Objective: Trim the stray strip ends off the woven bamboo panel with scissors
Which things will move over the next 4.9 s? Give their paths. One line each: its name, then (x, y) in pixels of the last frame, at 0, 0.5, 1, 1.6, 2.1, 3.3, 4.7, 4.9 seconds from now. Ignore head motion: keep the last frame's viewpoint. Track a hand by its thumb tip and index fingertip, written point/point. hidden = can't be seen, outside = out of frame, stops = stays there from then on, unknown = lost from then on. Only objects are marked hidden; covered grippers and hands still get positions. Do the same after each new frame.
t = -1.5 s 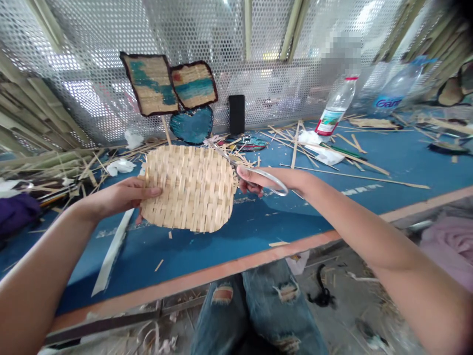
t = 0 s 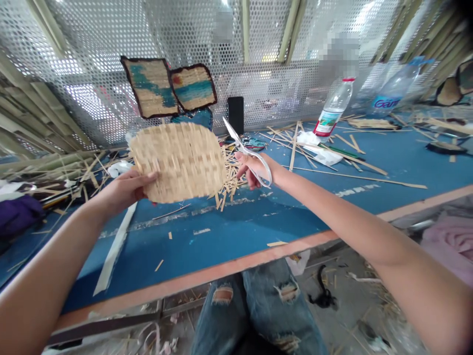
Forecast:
woven bamboo panel: (178, 162) (190, 145) (199, 159) (196, 176) (144, 123) (168, 144) (180, 149) (180, 149)
silver metal scissors: (243, 150) (254, 135) (258, 133) (247, 138) (224, 168) (233, 158) (236, 155) (234, 152)
left hand: (159, 178)/(162, 184) (188, 179)/(194, 172) unknown
right hand: (233, 153)/(240, 179) (235, 151)/(237, 161) (239, 149)/(244, 162) (231, 153)/(236, 175) (220, 172)/(221, 191) (228, 160)/(222, 183) (233, 155)/(233, 184) (234, 153)/(231, 181)

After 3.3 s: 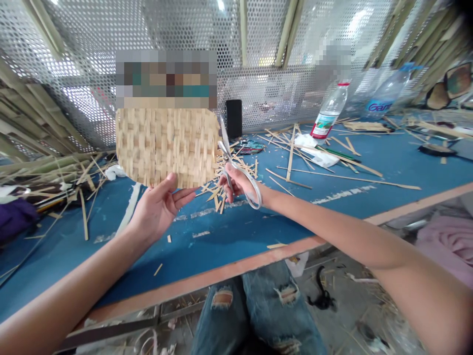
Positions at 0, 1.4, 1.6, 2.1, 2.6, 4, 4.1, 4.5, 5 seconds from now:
woven bamboo panel: (168, 147) (180, 152) (179, 151) (184, 154) (187, 157) (175, 152) (175, 152) (177, 155) (173, 152)
silver metal scissors: (232, 161) (235, 158) (234, 155) (237, 153) (237, 151) (234, 157) stops
left hand: (179, 176)/(177, 178) (187, 184)/(189, 180) (185, 184)/(186, 180) (187, 186)/(188, 177) (192, 189)/(195, 182) (169, 178)/(168, 168) (167, 177)/(165, 166) (170, 180)/(171, 169) (167, 181)/(169, 171)
right hand: (228, 163)/(221, 186) (233, 158)/(233, 186) (234, 155)/(230, 183) (236, 154)/(236, 183) (236, 151)/(232, 181) (234, 155)/(236, 185) (236, 154)/(231, 185) (234, 157)/(233, 186) (231, 161)/(236, 185)

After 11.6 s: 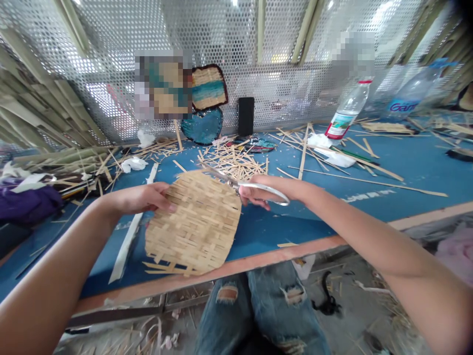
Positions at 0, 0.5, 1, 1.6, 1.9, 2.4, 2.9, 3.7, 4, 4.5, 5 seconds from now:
woven bamboo panel: (194, 222) (190, 215) (186, 208) (188, 187) (186, 137) (188, 141) (195, 144) (201, 149) (187, 138) (174, 132) (194, 147)
silver metal scissors: (238, 183) (248, 177) (245, 180) (248, 160) (260, 147) (263, 144) (262, 145) (268, 140) (264, 136) (246, 154) (245, 156)
right hand: (233, 192)/(247, 206) (249, 175)/(256, 194) (242, 185)/(255, 203) (248, 158)/(252, 189) (247, 150)/(246, 167) (245, 159)/(239, 159) (243, 156)/(240, 160) (248, 159)/(249, 157) (251, 145)/(249, 163) (241, 158)/(233, 181) (240, 160)/(236, 184)

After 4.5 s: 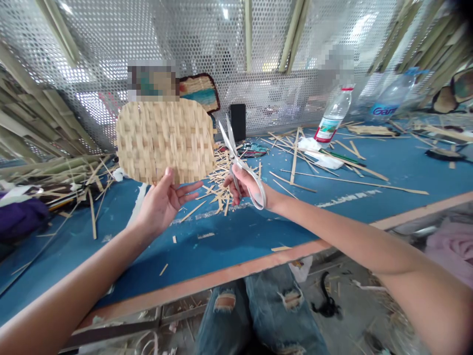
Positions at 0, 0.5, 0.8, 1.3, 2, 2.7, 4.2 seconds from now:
woven bamboo panel: (166, 141) (186, 154) (169, 146) (178, 153) (176, 154) (186, 160) (174, 153)
silver metal scissors: (238, 161) (237, 162) (239, 158) (231, 167) (229, 165) (233, 164) (227, 167)
left hand: (177, 167)/(182, 175) (198, 182)/(214, 187) (185, 175)/(203, 182) (193, 179)/(213, 188) (192, 179)/(213, 188) (199, 184)/(219, 196) (189, 177)/(212, 190)
right hand: (233, 165)/(226, 187) (231, 167)/(230, 190) (237, 161)/(228, 186) (227, 171)/(225, 192) (224, 172)/(226, 195) stops

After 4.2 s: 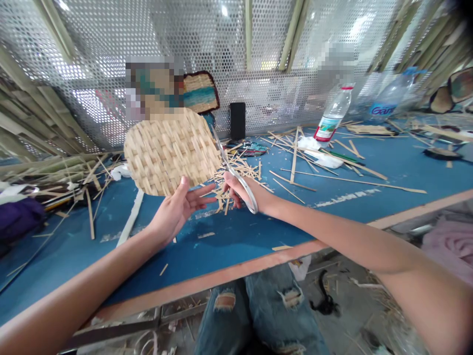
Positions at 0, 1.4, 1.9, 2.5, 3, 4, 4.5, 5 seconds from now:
woven bamboo panel: (173, 152) (165, 152) (173, 155) (176, 155) (175, 159) (172, 156) (199, 174) (202, 175)
silver metal scissors: (227, 166) (226, 169) (229, 168) (229, 166) (230, 167) (247, 155) (261, 145) (249, 153)
left hand: (189, 177)/(212, 189) (187, 176)/(212, 190) (192, 180)/(216, 195) (194, 181)/(218, 198) (197, 184)/(219, 200) (187, 183)/(191, 195) (194, 201)/(199, 201) (189, 180)/(189, 170)
right hand: (224, 173)/(229, 194) (218, 175)/(228, 199) (222, 174)/(229, 199) (225, 171)/(229, 195) (225, 172)/(231, 199) (229, 170)/(228, 175) (243, 164)/(239, 162) (230, 179)/(228, 175)

